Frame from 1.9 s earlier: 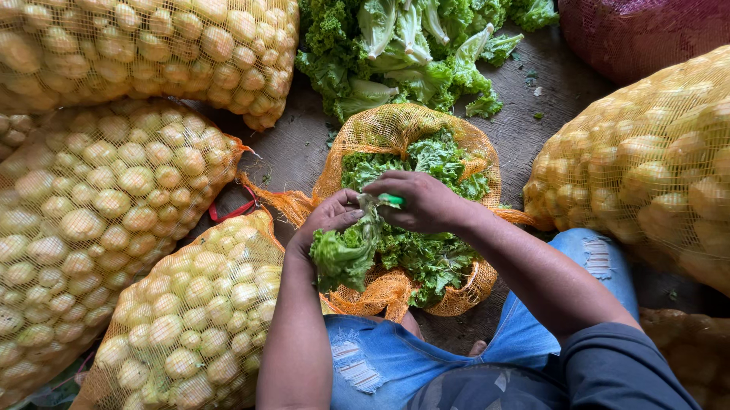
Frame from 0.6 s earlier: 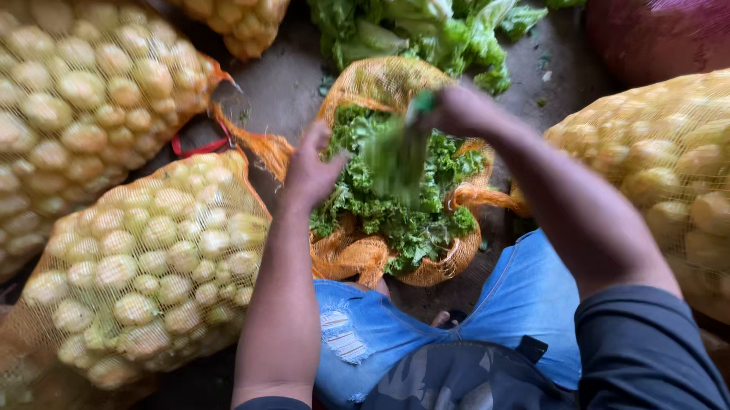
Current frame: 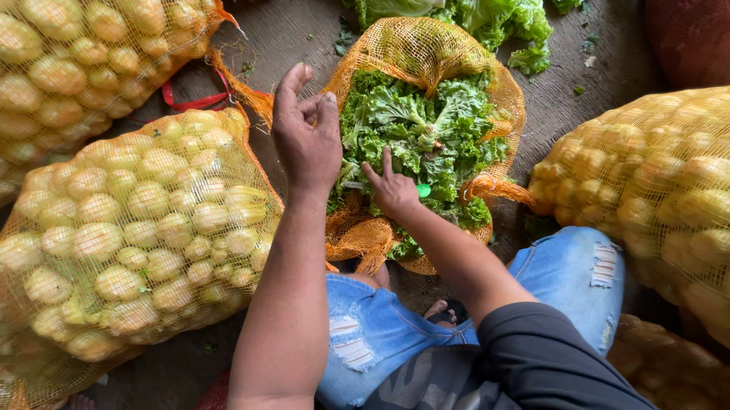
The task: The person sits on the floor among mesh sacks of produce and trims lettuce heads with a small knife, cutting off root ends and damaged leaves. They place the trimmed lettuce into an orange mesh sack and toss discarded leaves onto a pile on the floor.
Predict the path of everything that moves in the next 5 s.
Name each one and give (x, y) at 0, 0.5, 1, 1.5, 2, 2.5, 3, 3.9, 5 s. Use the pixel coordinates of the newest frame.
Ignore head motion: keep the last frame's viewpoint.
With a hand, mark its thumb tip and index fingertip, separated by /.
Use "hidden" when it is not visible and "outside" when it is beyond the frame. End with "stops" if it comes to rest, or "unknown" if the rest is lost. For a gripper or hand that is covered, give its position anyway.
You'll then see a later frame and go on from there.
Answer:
small green-handled knife: (394, 189) (429, 139) (400, 107) (388, 189) (384, 168) (415, 124) (434, 124) (402, 171) (441, 223)
small lettuce head: (397, 120) (398, 108) (337, 91) hidden hidden hidden hidden hidden hidden
large leafy lettuce clump: hidden hidden hidden hidden (379, 119) (397, 139) (396, 138) (361, 120) (380, 117)
left hand: (328, 97)/(299, 67) (352, 94)/(331, 64) (348, 89)/(333, 62) (345, 106)/(330, 79) (323, 142)/(309, 116) (344, 128)/(331, 104) (355, 137)/(342, 120) (380, 177)/(373, 185) (389, 155)/(400, 141)
right hand: (377, 193)/(364, 163) (412, 146)/(429, 124) (380, 116)/(385, 106) (387, 195)/(383, 179) (382, 160)/(375, 147) (419, 127)/(416, 120) (428, 132)/(429, 131) (415, 184)/(397, 158) (419, 223)/(422, 217)

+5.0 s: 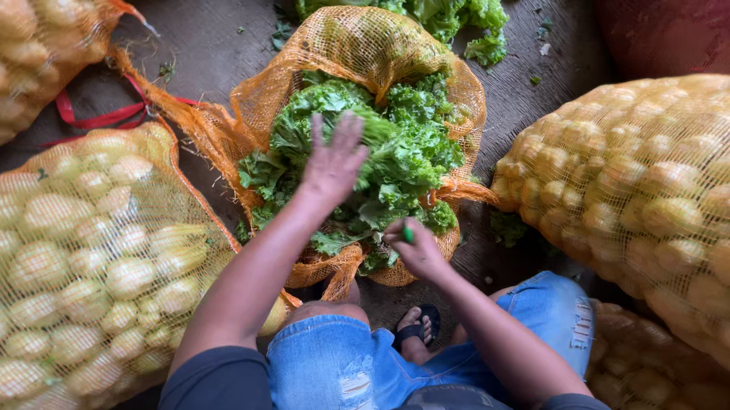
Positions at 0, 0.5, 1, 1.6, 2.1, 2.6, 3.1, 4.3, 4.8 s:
small green-handled knife: (407, 233) (364, 189) (340, 172) (336, 174) (333, 178) (337, 187) (352, 220) (498, 81) (381, 185)
small lettuce head: hidden hidden hidden hidden hidden hidden (359, 204) (452, 132) hidden
left hand: (346, 163)/(356, 146) (296, 162)/(294, 128) (280, 167)/(282, 134) (279, 177)/(278, 148) (269, 173)/(274, 150) (265, 176)/(251, 148) (306, 169)/(308, 139) (327, 224)/(319, 227) (330, 183)/(320, 159)
right hand: (385, 236)/(387, 228) (356, 193)/(359, 193) (333, 174)/(336, 183) (335, 179)/(338, 182) (332, 184)/(336, 186) (333, 191)/(338, 196) (350, 227)/(352, 228) (466, 94)/(470, 100) (376, 183)/(372, 186)

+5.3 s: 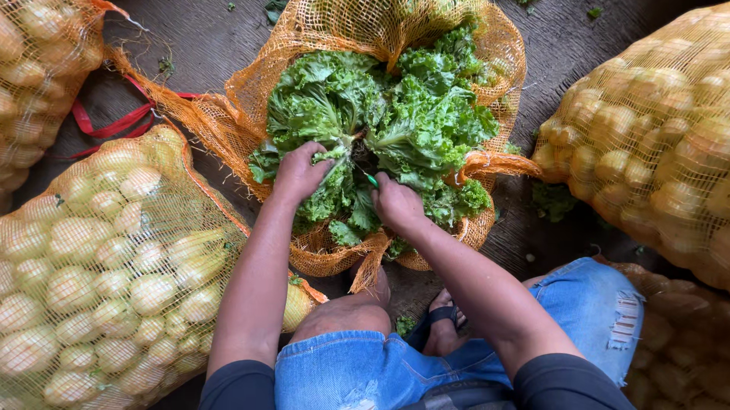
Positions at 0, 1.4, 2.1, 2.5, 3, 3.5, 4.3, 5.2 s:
small green-handled knife: (372, 180) (402, 198) (375, 156) (381, 146) (423, 113) (434, 143) (443, 132) (507, 113)
broad-leafed lettuce head: (328, 188) (337, 226) (374, 265) (408, 272) (424, 265) (436, 283) (412, 275) (417, 233)
left hand: (333, 163)/(329, 154) (323, 217)/(310, 173) (342, 200)/(350, 175) (366, 178)/(367, 156) (375, 172)/(372, 159) (338, 167)/(336, 133) (390, 203)/(374, 156) (338, 160)/(291, 113)
right hand: (371, 187)/(379, 179) (392, 212)/(392, 203) (380, 189)/(372, 171) (394, 175)/(400, 163) (420, 150)/(402, 132) (421, 197)/(394, 166) (411, 160)/(407, 121) (459, 151)/(445, 126)

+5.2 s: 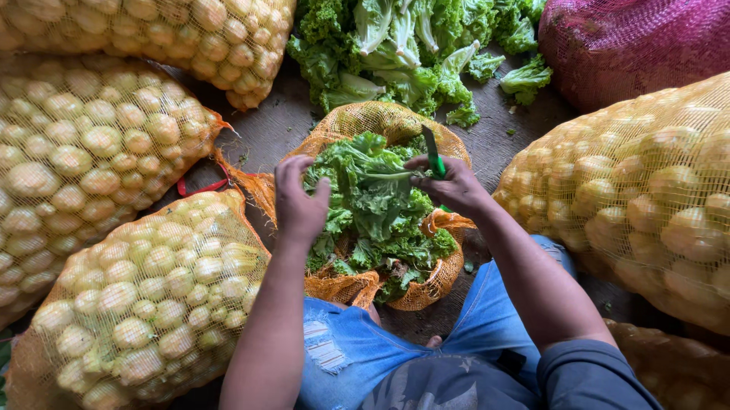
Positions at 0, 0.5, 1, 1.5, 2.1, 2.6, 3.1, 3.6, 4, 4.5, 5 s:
small green-handled knife: (435, 158) (435, 167) (400, 191) (419, 186) (433, 187) (392, 193) (429, 181) (410, 195) (414, 171) (436, 180) (365, 224)
broad-leafed lettuce head: (371, 188) (356, 188) (353, 198) (365, 192) (384, 182) (362, 215) (353, 219) (346, 225) (346, 228) (281, 189) hidden
left hand: (338, 182)/(316, 157) (339, 180)/(339, 163) (326, 169)/(331, 169) (345, 188)/(343, 173) (313, 167)/(304, 145) (375, 209)/(375, 199) (341, 187)/(325, 182) (340, 202)/(341, 185) (340, 207)/(341, 185) (263, 194)/(253, 181) (337, 269)/(335, 247)
right hand: (410, 180)/(403, 169) (412, 179)/(405, 177) (384, 197)/(387, 191) (411, 184)/(408, 181) (413, 180)/(415, 169) (382, 196)/(379, 185) (404, 183)/(412, 174) (391, 204)/(388, 197) (394, 189)/(391, 190) (418, 193)/(417, 190) (364, 228)/(365, 206)

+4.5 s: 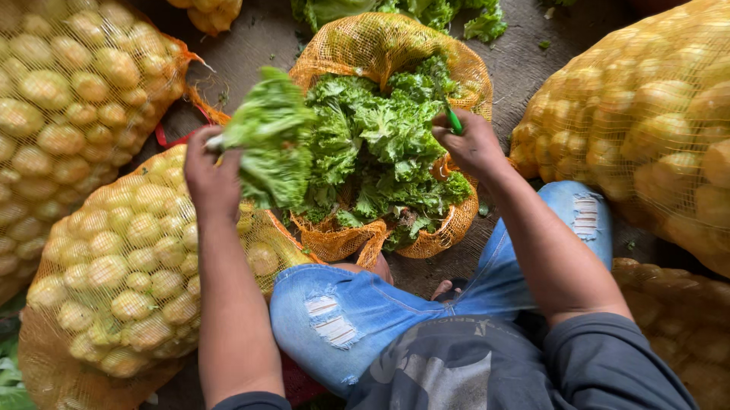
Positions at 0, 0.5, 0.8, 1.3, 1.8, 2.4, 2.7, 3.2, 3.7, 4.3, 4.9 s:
small green-handled knife: (452, 117) (369, 169) (344, 185) (389, 172) (383, 170) (420, 191) (443, 183) (429, 212) (433, 214) (406, 202) (403, 195)
frilly lettuce head: (399, 142) (399, 142) (399, 142) (399, 142) (399, 142) (399, 142) (399, 142) (399, 142) (406, 158) (408, 154) (413, 157)
loose lettuce leaves: hidden hidden hidden hidden (347, 198) (347, 198) (349, 173) (312, 190) stops
left hand: (247, 146)/(233, 132) (341, 218)/(338, 195) (312, 209)/(308, 198) (362, 164)/(360, 157) (394, 211)/(398, 198) (399, 183)/(402, 179) (343, 178)/(342, 174) (394, 173)/(396, 147) (383, 168)/(381, 171) (394, 191)/(386, 179) (394, 194)/(390, 185)
right hand: (430, 134)/(429, 130) (368, 174)/(368, 148) (356, 189)/(350, 176) (381, 181)/(386, 176) (378, 177)/(385, 165) (422, 198)/(418, 178) (438, 191)/(442, 178) (422, 219)/(425, 213) (421, 220)/(427, 216) (396, 206)/(408, 210) (387, 195)/(397, 207)

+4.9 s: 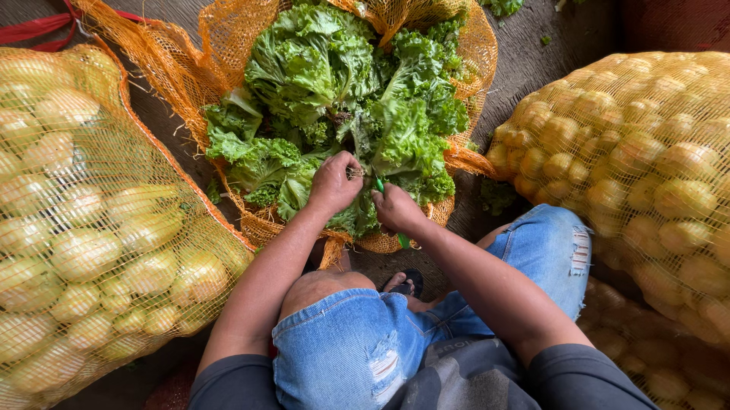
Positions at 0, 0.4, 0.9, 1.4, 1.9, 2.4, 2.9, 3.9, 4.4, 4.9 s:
small green-handled knife: (380, 184) (376, 194) (441, 166) (442, 190) (423, 168) (424, 138) (473, 88) (464, 113) (495, 63) (421, 170)
frilly lettuce head: (401, 142) (396, 142) (392, 138) (399, 142) (417, 120) (405, 125) (442, 165) (460, 217) (428, 155) (359, 200)
brown lettuce root end: (354, 172) (326, 164) (274, 132) (274, 132) hidden hidden hidden hidden hidden hidden
left hand: (361, 176)/(358, 165) (335, 162)/(327, 155) (361, 169)/(356, 140) (368, 149)/(362, 135) (385, 147)/(372, 117) (400, 146)/(387, 112) (427, 129)/(447, 89) (439, 148)/(436, 115) (389, 66)/(350, 46) (404, 86)/(390, 69)
right hand: (363, 183)/(369, 197) (368, 200)/(375, 208) (432, 182)/(442, 178) (432, 201)/(440, 194) (412, 179)/(421, 162) (414, 152)/(422, 105) (455, 106)/(437, 91) (468, 142)/(473, 128) (460, 93)/(454, 62) (393, 170)/(387, 163)

